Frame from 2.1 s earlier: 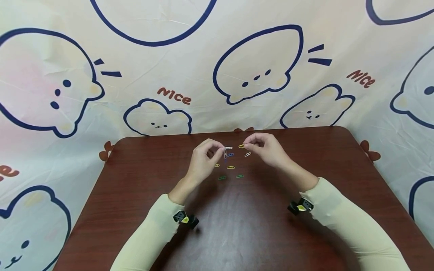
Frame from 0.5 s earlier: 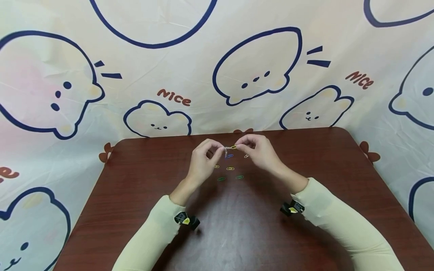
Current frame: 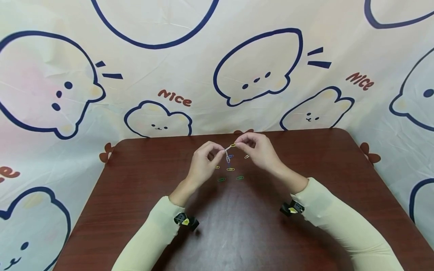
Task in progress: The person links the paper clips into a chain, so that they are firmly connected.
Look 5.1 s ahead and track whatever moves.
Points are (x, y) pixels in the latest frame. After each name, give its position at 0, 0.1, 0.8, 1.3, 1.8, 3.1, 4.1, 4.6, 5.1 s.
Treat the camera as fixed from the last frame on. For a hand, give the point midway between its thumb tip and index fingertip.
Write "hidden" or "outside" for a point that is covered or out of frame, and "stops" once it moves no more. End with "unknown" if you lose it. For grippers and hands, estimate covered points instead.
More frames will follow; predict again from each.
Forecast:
paper clip chain: (227, 155) (229, 155) (231, 154) (229, 155) (223, 156) (218, 158) stops
yellow paper clip: (233, 145) (233, 145) (231, 146) (229, 147) (224, 148) (220, 149) stops
left hand: (220, 151) (220, 151) (225, 149) (222, 148) (216, 150) (211, 151) stops
right hand: (231, 145) (231, 145) (230, 146) (226, 147) (236, 145) (246, 153) (243, 156) (244, 156) (247, 155)

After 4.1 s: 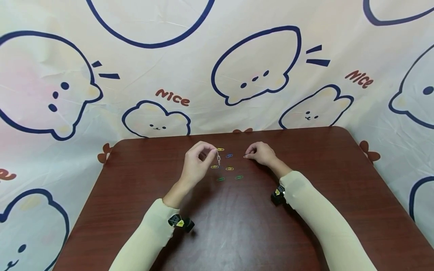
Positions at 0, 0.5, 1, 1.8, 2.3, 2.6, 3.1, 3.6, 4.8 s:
white paper clip: (246, 157) (246, 155) (250, 154) (245, 152) (239, 149) (235, 148) (229, 146) stops
right hand: (242, 156) (243, 155) (246, 154) (242, 152) (237, 150) (233, 148) (228, 146) (223, 146) (226, 146)

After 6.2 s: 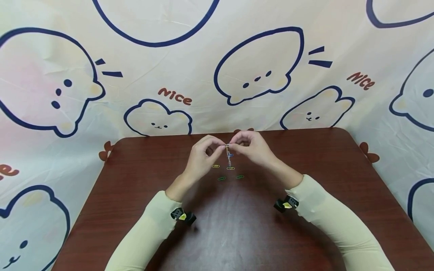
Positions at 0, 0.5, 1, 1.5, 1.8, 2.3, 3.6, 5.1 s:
paper clip chain: (229, 156) (220, 156) (208, 156) (203, 156) (203, 156) (206, 156) stops
yellow paper clip: (227, 150) (219, 151) (208, 151) (202, 151) (201, 151) (204, 150) stops
white paper clip: (227, 145) (222, 146) (210, 147) (205, 146) (204, 146) (206, 145) stops
green paper clip: (241, 177) (241, 177) (241, 177) (241, 177) (241, 177) (241, 177) (240, 178) (240, 153)
left hand: (220, 146) (214, 146) (201, 148) (196, 146) (195, 146) (197, 147) stops
right hand: (225, 145) (222, 148) (233, 159) (241, 170) (242, 174) (239, 176) (237, 177) (238, 152)

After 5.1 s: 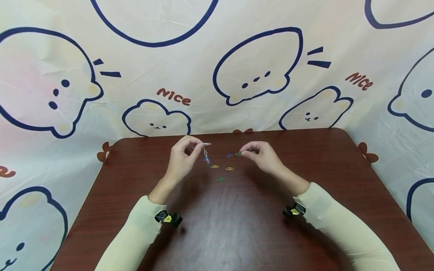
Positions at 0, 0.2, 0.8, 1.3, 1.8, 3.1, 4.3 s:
paper clip chain: (206, 154) (205, 154) (208, 154) (211, 155) (212, 155) (211, 156) (217, 156)
green paper clip: (239, 154) (235, 151) (225, 146) (217, 143) stops
left hand: (199, 145) (199, 145) (201, 144) (204, 145) (205, 145) (204, 148) (208, 146)
right hand: (237, 153) (234, 150) (224, 144) (215, 142) (212, 143) (216, 141) (212, 143)

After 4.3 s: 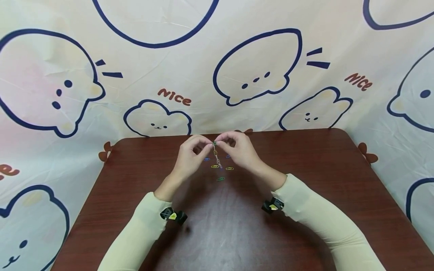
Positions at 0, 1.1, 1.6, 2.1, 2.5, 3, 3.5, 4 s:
paper clip chain: (216, 156) (200, 158) (196, 157) (201, 158) (203, 158) (200, 157) (201, 157) (207, 157)
green paper clip: (214, 143) (202, 145) (199, 146) (200, 145) stops
yellow paper clip: (230, 169) (230, 169) (230, 169) (230, 169) (228, 168) (229, 166) (230, 160) (227, 150)
left hand: (208, 145) (193, 146) (190, 147) (191, 146) (194, 146) stops
right hand: (212, 142) (227, 159) (229, 166) (226, 168) (225, 168) (227, 167) (228, 160) (225, 150)

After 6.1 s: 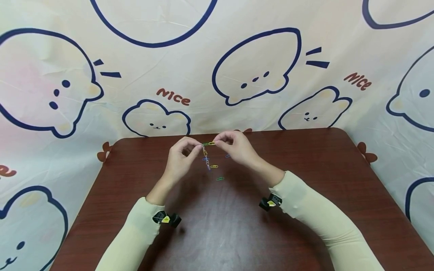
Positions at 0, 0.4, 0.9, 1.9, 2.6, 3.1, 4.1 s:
paper clip chain: (206, 157) (207, 158) (214, 158) (207, 157) (198, 160) (193, 163) (193, 163)
yellow paper clip: (212, 143) (211, 142) (213, 143) (205, 142) (196, 146) (189, 148) (191, 149)
left hand: (197, 146) (199, 150) (200, 148) (196, 144) (187, 146) (180, 149) (182, 150)
right hand: (210, 143) (209, 142) (210, 142) (207, 141) (225, 143) (231, 149) (226, 154)

